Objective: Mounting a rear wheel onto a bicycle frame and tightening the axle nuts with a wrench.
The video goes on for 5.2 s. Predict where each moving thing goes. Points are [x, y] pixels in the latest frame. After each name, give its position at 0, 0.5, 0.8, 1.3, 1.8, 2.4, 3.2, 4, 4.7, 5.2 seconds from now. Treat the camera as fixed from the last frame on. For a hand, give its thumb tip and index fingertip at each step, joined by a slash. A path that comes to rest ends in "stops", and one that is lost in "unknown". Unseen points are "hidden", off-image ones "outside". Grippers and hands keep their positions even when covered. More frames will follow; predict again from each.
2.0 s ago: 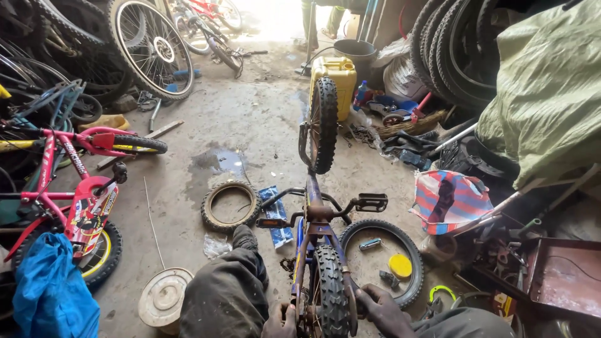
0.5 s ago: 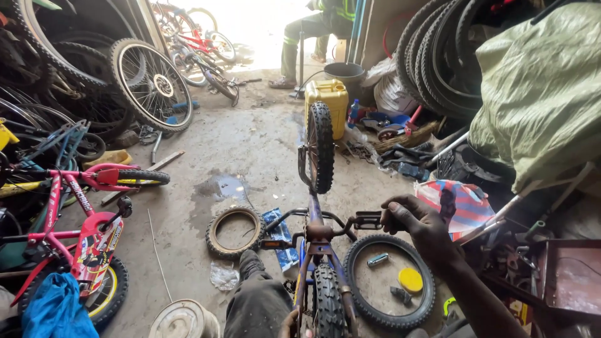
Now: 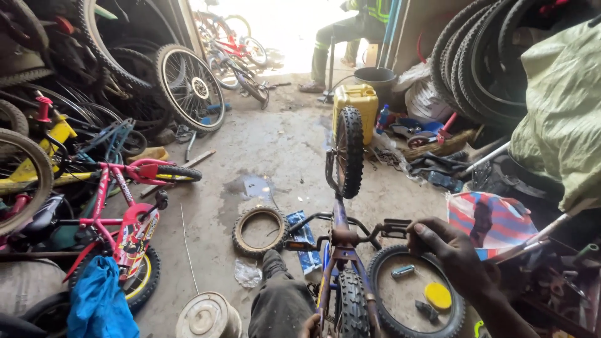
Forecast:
offset ring wrench: hidden hidden hidden hidden hidden hidden [323, 114] [376, 327] outside outside
offset ring wrench: hidden hidden hidden hidden hidden hidden [315, 136] [384, 334] outside outside
right hand: [421, 229]/[408, 231] [416, 229]/[404, 232] [415, 221]/[405, 226] [380, 200]/[371, 206] [345, 148]/[339, 152] [337, 140]/[331, 144] [383, 240]/[370, 248] [402, 299]/[384, 291] [411, 334]/[393, 322] outside

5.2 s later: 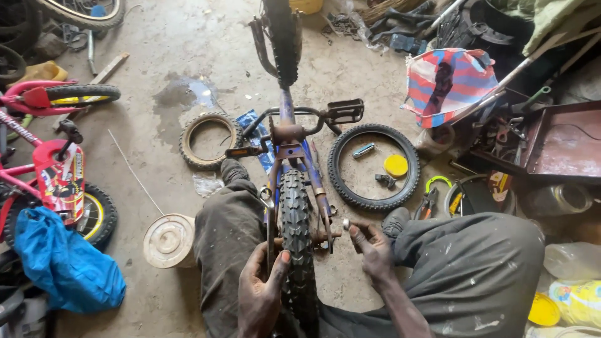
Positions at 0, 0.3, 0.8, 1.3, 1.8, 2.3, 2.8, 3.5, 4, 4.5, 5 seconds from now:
small blue bicycle: [289, 146] [293, 142] [290, 144] [290, 145] [290, 144] [288, 144] [288, 145] [293, 143] [300, 139] stops
offset ring wrench: [270, 249] [276, 241] [274, 241] [279, 249] [278, 248] [276, 250] [276, 253] [254, 261] [259, 291] [243, 252] [220, 220]
offset ring wrench: [357, 249] [356, 264] [347, 262] [355, 269] [347, 269] [346, 271] [344, 267] [351, 268] stops
left hand: [288, 256]/[285, 245] [294, 253]/[290, 240] [288, 255]/[287, 242] [295, 257]/[295, 240] [293, 256]/[293, 241] [300, 258]/[296, 239] [301, 264]/[295, 240] [259, 259]/[268, 244] [253, 254]/[265, 270] [229, 212]/[252, 204] [206, 200]/[230, 198]
right hand: [352, 231]/[350, 224] [347, 240]/[341, 232] [339, 236]/[331, 232] [341, 236]/[334, 234] [340, 235]/[335, 229] [339, 234]/[334, 233] [337, 240]/[332, 233] [349, 230]/[345, 230] [352, 228]/[348, 230] stops

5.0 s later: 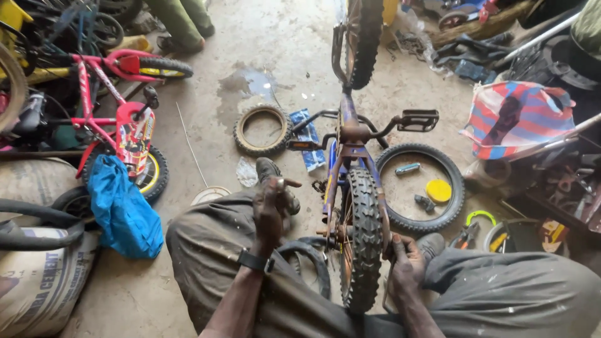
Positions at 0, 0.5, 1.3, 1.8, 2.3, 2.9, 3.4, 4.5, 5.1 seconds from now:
offset ring wrench: [281, 202] [314, 243] [323, 245] [304, 229] [227, 248] [231, 291] [251, 238] [325, 244] [324, 242]
left hand: [273, 181]/[293, 184] [312, 218]/[322, 233] [327, 225]/[324, 244] [317, 219]/[313, 221] [151, 240]/[167, 241] [244, 318]/[215, 291] [261, 224]/[261, 202] [323, 230]/[332, 241] [321, 230]/[319, 252]

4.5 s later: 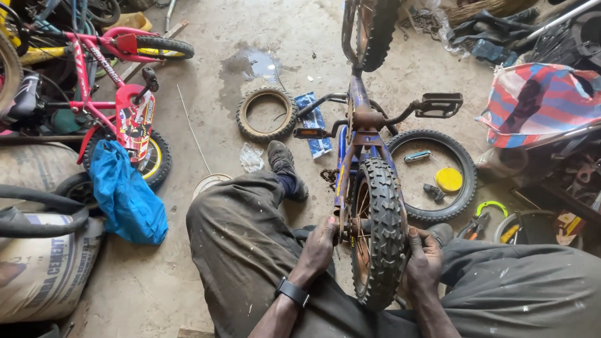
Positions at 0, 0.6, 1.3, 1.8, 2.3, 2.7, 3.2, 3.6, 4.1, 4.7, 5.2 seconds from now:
offset ring wrench: [332, 235] [331, 232] [332, 222] hidden hidden hidden hidden hidden hidden hidden hidden
offset ring wrench: [404, 270] [401, 275] [404, 269] [415, 248] [405, 260] [401, 256] [403, 267] [400, 261] [382, 254] [371, 259] [369, 248]
left hand: [331, 220]/[339, 231] [329, 220]/[326, 242] [340, 215]/[346, 216] [335, 214]/[349, 221] [337, 213]/[351, 223] [328, 212]/[339, 221] [326, 211]/[336, 221] [326, 209]/[338, 216] [327, 210]/[339, 218] [322, 210]/[335, 219] [321, 211]/[335, 215]
right hand: [414, 233]/[408, 232] [409, 234]/[404, 235] [406, 235]/[403, 228] [399, 235]/[396, 220] [400, 233]/[398, 220] [404, 234]/[395, 226] [403, 228]/[390, 228] [406, 225]/[392, 223] [404, 198]/[395, 201] [388, 205]/[373, 200] [389, 206]/[371, 195]

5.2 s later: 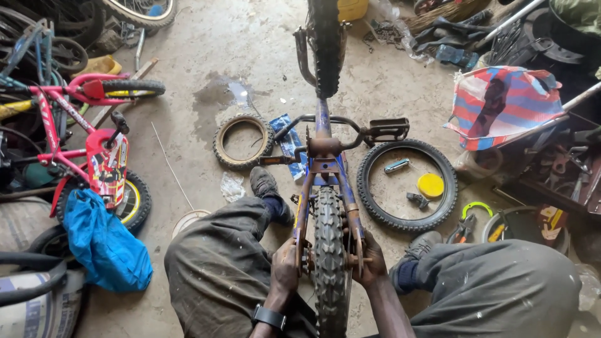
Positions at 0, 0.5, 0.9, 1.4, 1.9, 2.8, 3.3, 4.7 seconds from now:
offset ring wrench: hidden hidden hidden hidden hidden [298, 256] [287, 211] [305, 266]
offset ring wrench: [349, 277] [367, 282] [381, 286] [398, 261] [384, 306] [381, 305] [380, 309] [392, 276]
left hand: [292, 246]/[308, 248] [294, 246]/[309, 245] [294, 246]/[309, 245] [297, 245]/[310, 245] [297, 244]/[310, 244] [293, 239]/[308, 244] [290, 238]/[272, 216] [303, 272]/[309, 264]
right hand: [365, 230]/[346, 221] [364, 230]/[348, 226] [376, 229]/[369, 241] [391, 246]/[383, 231] [376, 253]/[375, 260] [371, 252]/[368, 262] [374, 252]/[362, 261] [393, 250]/[386, 260]

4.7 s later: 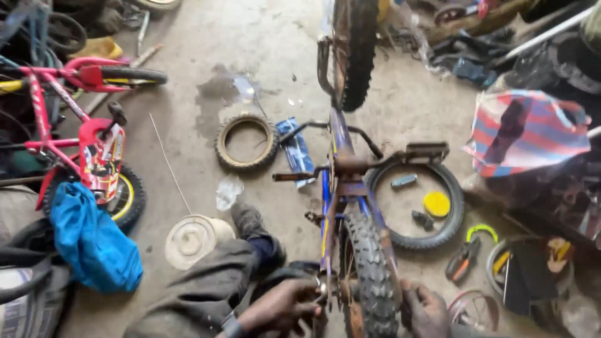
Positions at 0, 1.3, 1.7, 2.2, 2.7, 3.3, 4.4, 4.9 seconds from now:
small blue bicycle: [351, 178] [354, 204] [355, 208] [355, 209] [351, 195] [350, 190] [348, 202] [353, 197]
offset ring wrench: [317, 305] [308, 268] [304, 275] outside [309, 334] [309, 316] outside outside
offset ring wrench: [406, 315] outside outside outside outside [391, 313] outside [404, 279]
left hand: [315, 312]/[322, 303] [316, 287]/[310, 259] [312, 290]/[299, 247] outside [313, 318]/[315, 291] [315, 299]/[319, 294] [304, 298]/[313, 292] [312, 292]/[325, 304]
right hand: [409, 286]/[400, 295] [404, 297]/[401, 318] [404, 296]/[400, 317] [410, 287]/[402, 301] [406, 286]/[398, 300] [395, 296]/[382, 292] [416, 292]/[406, 289] [376, 232]/[390, 252]

